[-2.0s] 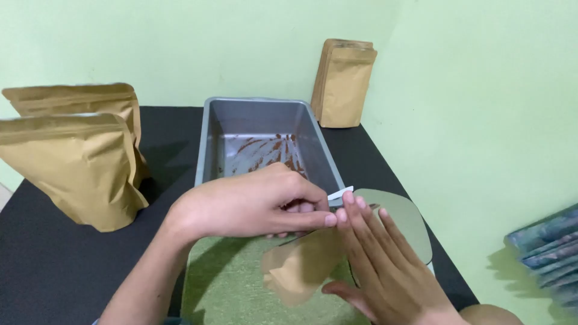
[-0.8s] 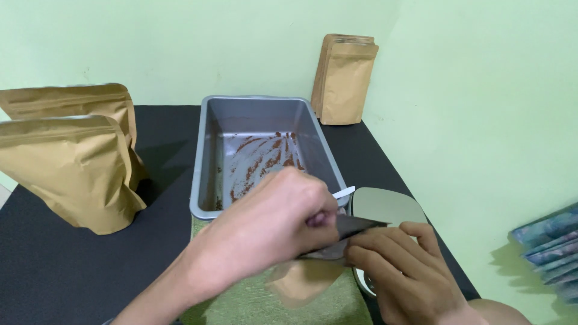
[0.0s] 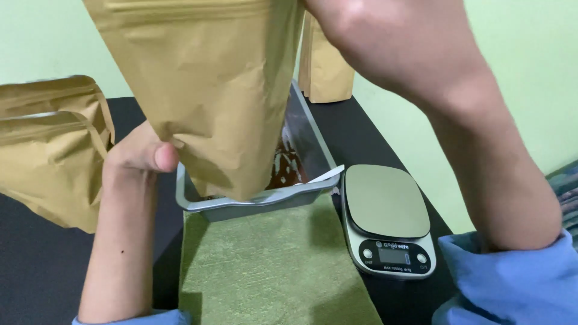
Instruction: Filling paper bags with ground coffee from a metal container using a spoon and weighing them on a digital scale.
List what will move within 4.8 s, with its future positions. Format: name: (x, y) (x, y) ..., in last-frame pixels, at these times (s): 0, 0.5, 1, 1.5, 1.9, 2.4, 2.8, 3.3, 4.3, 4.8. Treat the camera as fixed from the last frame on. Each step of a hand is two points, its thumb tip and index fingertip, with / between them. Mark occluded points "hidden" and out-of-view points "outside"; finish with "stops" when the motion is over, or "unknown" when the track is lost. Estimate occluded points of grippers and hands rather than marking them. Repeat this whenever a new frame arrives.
brown paper pouch: (217, 77) (254, 76) (179, 54) (173, 54) (171, 53) (182, 51) (259, 64) (272, 90) (299, 102) (265, 94)
white plastic spoon: (312, 182) (312, 182) (289, 186) (280, 184) (257, 98) (237, 90) stops
left hand: (169, 167)/(237, 90) (263, 104)/(262, 52) (211, 51)/(146, 14) (205, 47)/(137, 9) (205, 49)/(140, 10) (217, 54)/(146, 16) (276, 75)/(250, 41) (268, 76)/(252, 52) (257, 129)/(226, 67) (278, 126)/(248, 75)

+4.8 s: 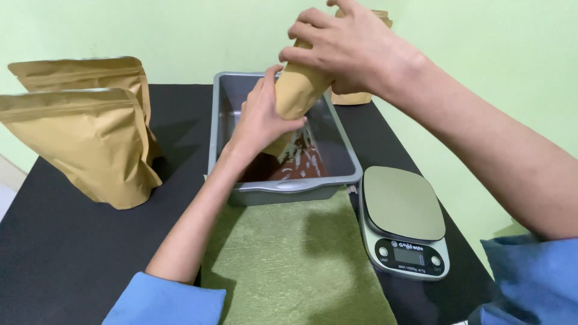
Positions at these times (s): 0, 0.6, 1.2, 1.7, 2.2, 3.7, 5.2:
brown paper pouch: (298, 90) (290, 70) (288, 61) (349, 60) (326, 78) (363, 45) (374, 83)
left hand: (307, 122)/(282, 71) (306, 110)/(276, 62) (309, 106)/(281, 54) (301, 96)/(276, 43) (302, 108)/(282, 60) (234, 34)/(238, 21) (290, 323)/(301, 252)
right hand: (334, 79)/(289, 55) outside/(329, 16) (297, 61)/outside (338, 46)/(362, 20) (322, 60)/(336, 45) (397, 53)/(396, 46) (332, 244)/(336, 197)

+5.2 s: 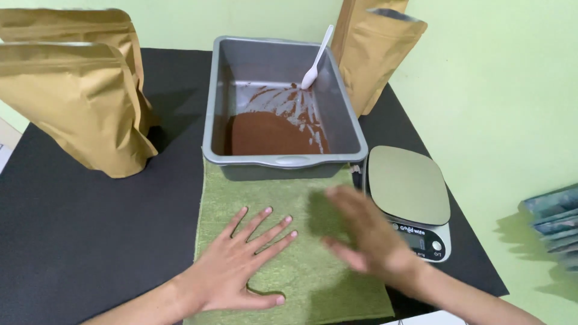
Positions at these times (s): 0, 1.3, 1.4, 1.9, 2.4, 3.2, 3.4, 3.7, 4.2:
brown paper pouch: (81, 107) (277, 110) (325, 157) (318, 185) (318, 183) (322, 181) (321, 179) (348, 167) (361, 45)
left hand: (284, 304)/(298, 235) (268, 37)/(255, 63) (325, 85)/(320, 100) (350, 166)/(312, 152) (336, 130)/(319, 149) (315, 113)/(297, 116) (327, 107)/(315, 121) (346, 64)/(341, 100) (358, 69)/(362, 24)
right hand: (331, 229)/(338, 181) (392, 130)/(408, 96) (386, 132)/(406, 90) (351, 182)/(354, 136) (364, 168)/(362, 146) (363, 159)/(359, 171) (338, 181)/(353, 164) (373, 125)/(383, 123) outside

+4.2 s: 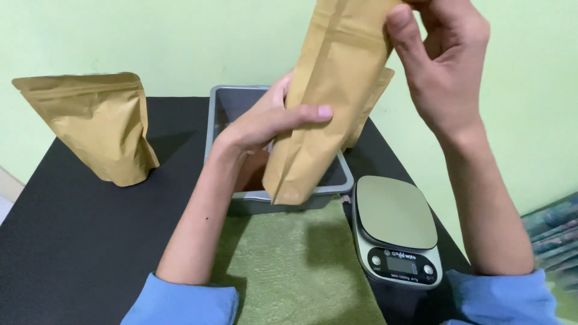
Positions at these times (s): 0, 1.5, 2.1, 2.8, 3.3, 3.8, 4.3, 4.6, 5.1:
brown paper pouch: (330, 95) (288, 85) (313, 83) (312, 83) (313, 83) (307, 84) (308, 82) (311, 82) (321, 82)
left hand: (328, 114)/(333, 74) (297, 107)/(263, 39) (294, 96)/(259, 24) (276, 69)/(261, 18) (273, 63)/(265, 21) (274, 67)/(275, 30) (279, 72)/(278, 36) (297, 99)/(282, 44) (299, 88)/(304, 51)
right hand: (400, 11)/(391, 4) (283, 97)/(293, 31) (309, 62)/(343, 15) (318, 58)/(351, 31) (320, 57)/(348, 36) (314, 62)/(348, 31) (317, 58)/(346, 34) (315, 59)/(350, 30) (392, 29)/(365, 31)

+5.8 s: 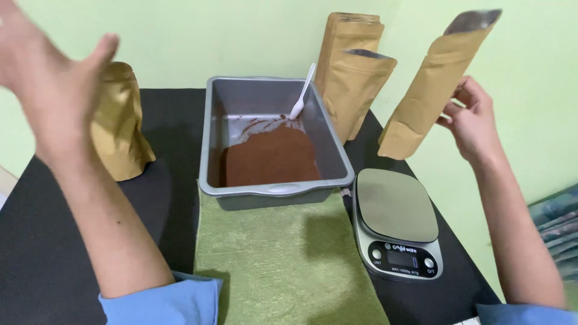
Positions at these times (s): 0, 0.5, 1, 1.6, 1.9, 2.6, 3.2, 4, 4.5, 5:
brown paper pouch: (435, 86) (385, 109) stops
brown paper pouch: (117, 126) (98, 118) (177, 157) (302, 219) (307, 212) (299, 214) (301, 221) (301, 228) (306, 223) (325, 190)
left hand: (123, 32)/(19, 6) (58, 84)/(34, 78) unknown
right hand: (443, 106)/(442, 92) (400, 123)/(401, 121) (453, 94)/(447, 94) (342, 196)/(343, 188) (342, 189)/(335, 167) (318, 249)/(328, 176) (354, 190)/(334, 187) (330, 205)/(342, 200) (353, 203)/(339, 216) (365, 112)/(365, 131)

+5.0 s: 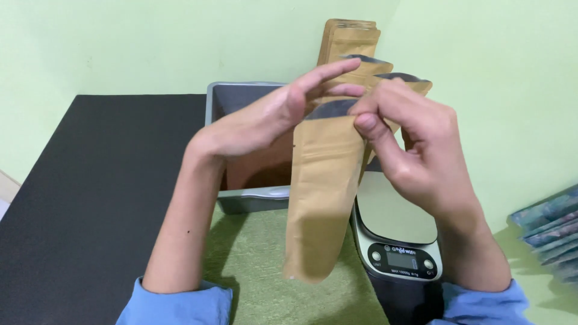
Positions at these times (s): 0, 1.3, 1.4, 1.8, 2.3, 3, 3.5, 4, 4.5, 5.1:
brown paper pouch: (322, 190) (297, 89) (291, 89) (286, 97) (243, 69) (229, 56) (234, 55) (241, 58) (236, 58) (227, 56)
white plastic spoon: (300, 98) (300, 98) (300, 98) (300, 98) (300, 98) (290, 103) (287, 104) (295, 106) (287, 124) hidden
left hand: (299, 102)/(361, 63) (317, 73)/(292, 37) (305, 59)/(286, 35) (290, 59)/(289, 61) (252, 33)/outside (245, 37)/outside (248, 38)/outside (257, 44)/outside (250, 40)/outside (242, 39)/outside
right hand: (359, 113)/(360, 131) (393, 31)/(397, 1) (374, 51)/(371, 33) (307, 140)/(307, 142) (291, 87)/(284, 86) (258, 112)/(253, 105) (297, 96)/(294, 101) (303, 83)/(302, 89) (298, 100)/(295, 101) (267, 112)/(267, 108)

